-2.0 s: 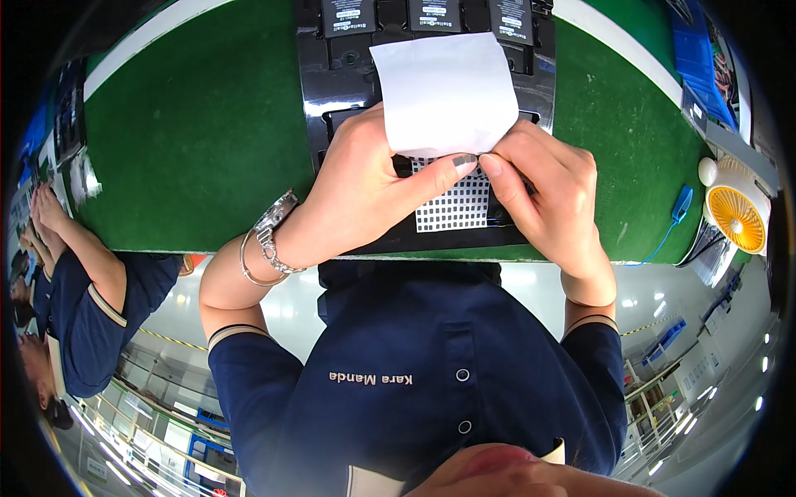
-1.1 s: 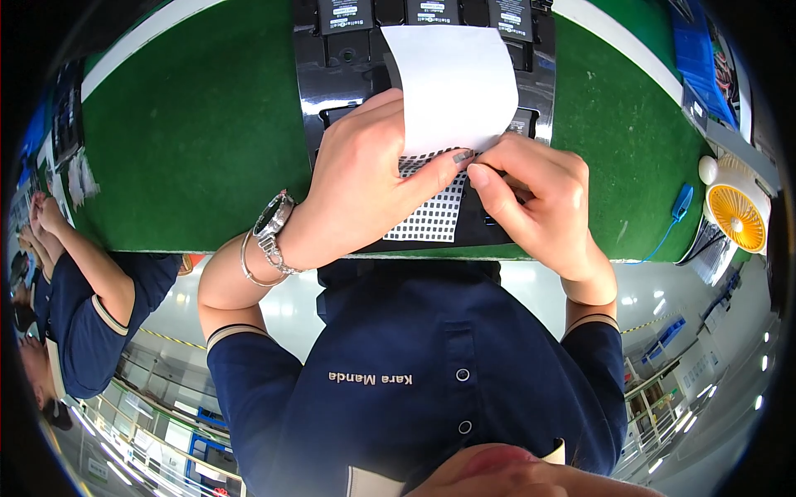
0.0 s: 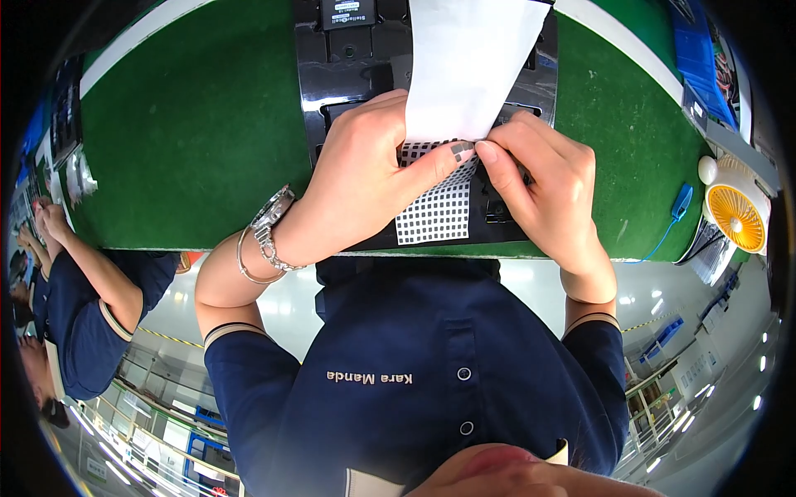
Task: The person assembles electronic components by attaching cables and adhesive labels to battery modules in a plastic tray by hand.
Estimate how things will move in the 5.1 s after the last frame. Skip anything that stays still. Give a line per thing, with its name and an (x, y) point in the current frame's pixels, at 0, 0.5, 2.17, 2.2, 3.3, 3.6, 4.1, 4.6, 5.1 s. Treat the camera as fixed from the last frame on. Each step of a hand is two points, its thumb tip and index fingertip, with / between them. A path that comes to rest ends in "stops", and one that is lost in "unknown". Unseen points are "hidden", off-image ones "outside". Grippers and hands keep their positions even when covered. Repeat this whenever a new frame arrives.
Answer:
white backing sheet of small black adhesive labels: (448, 129) (449, 130) (452, 135) (452, 136) (457, 135) (462, 130) stops
right hand: (481, 148)/(495, 148) (481, 150)/(498, 153) (481, 151)/(496, 152) (481, 152)/(497, 153) (484, 150)/(498, 149) (483, 153)/(498, 153) (486, 165)/(497, 165) (481, 162)/(487, 162) (485, 151)/(496, 148)

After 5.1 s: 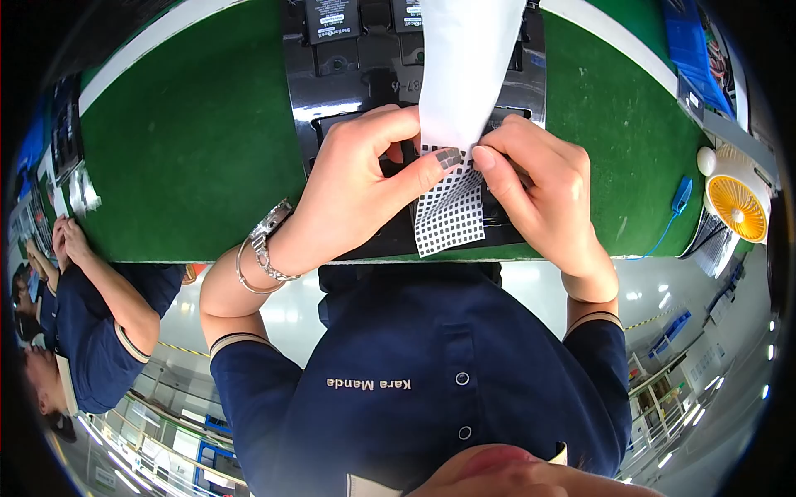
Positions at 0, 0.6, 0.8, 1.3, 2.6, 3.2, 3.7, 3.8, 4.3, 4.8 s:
white backing sheet of small black adhesive labels: (453, 134) (462, 147) (462, 146) (464, 142) (463, 143) (462, 139) (471, 142) stops
left hand: (442, 162)/(444, 137) (438, 164)/(446, 137) (440, 162)/(447, 136) (442, 166)/(441, 144) (446, 161)/(424, 150) (448, 161)/(428, 149) (442, 161)/(441, 140) (441, 159)/(444, 135) (445, 160)/(435, 143) (443, 160)/(436, 141)
right hand: (476, 156)/(487, 153) (478, 168)/(500, 171) (469, 177)/(490, 179) (462, 177)/(482, 178) (476, 156)/(494, 159) (477, 157)/(492, 156) (478, 164)/(495, 169) (473, 167)/(491, 174) (464, 172)/(475, 171) (468, 163)/(485, 162)

